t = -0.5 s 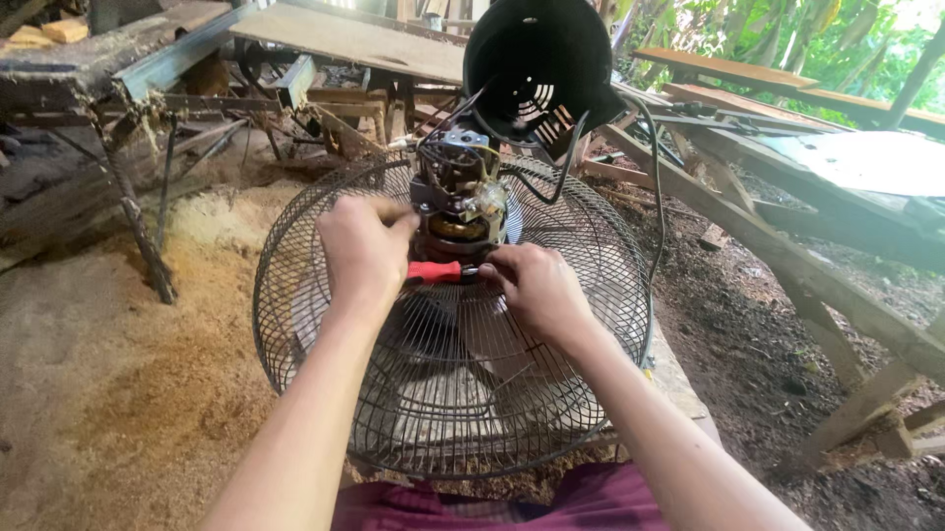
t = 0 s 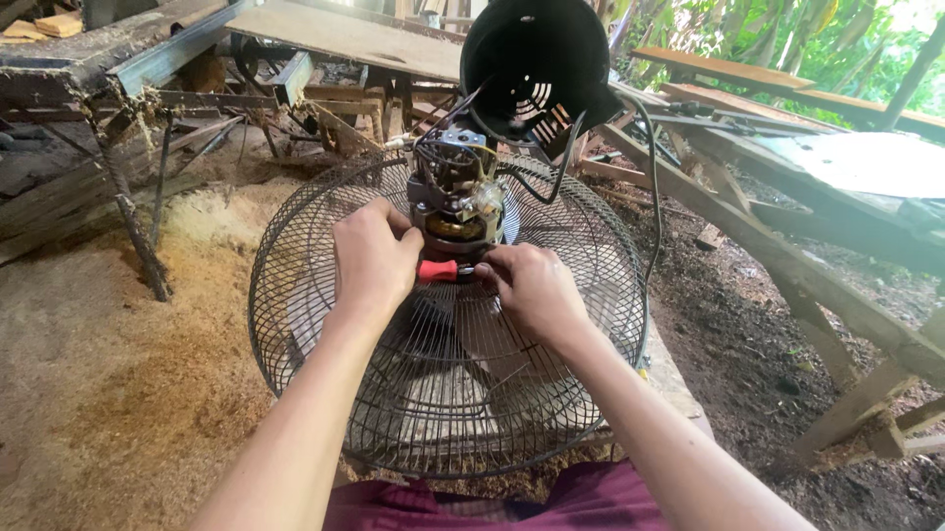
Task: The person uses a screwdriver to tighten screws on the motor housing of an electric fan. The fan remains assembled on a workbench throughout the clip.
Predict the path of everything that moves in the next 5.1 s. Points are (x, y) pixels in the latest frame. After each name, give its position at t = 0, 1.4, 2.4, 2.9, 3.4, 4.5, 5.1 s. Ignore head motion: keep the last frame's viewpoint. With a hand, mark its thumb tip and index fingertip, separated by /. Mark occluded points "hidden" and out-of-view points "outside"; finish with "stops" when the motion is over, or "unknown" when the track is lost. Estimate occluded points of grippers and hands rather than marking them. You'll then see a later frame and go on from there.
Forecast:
red-handled screwdriver: (450, 271) (465, 250) (550, 179) (550, 219) (541, 220) (461, 138) (452, 137)
left hand: (416, 228)/(405, 229) (390, 210)/(406, 213) (416, 223)/(408, 221) stops
right hand: (479, 269)/(481, 259) (507, 247)/(504, 252) (523, 208)/(511, 208) (506, 221)/(492, 231) (496, 221)/(490, 244) (434, 156)/(458, 133) (430, 159)/(439, 150)

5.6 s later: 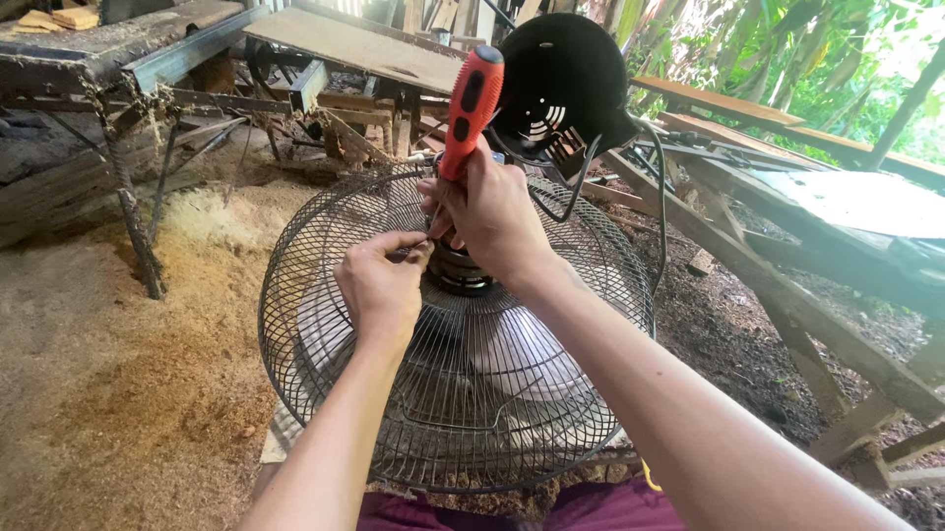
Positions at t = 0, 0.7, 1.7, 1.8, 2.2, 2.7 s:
red-handled screwdriver: (458, 152) (453, 150) (432, 128) (430, 129) (439, 139) (425, 140)
right hand: (431, 183)/(449, 162) (430, 177)/(441, 174) (436, 151)/(433, 143) (433, 154)/(439, 139) (448, 155)/(437, 143) (438, 152)/(439, 134)

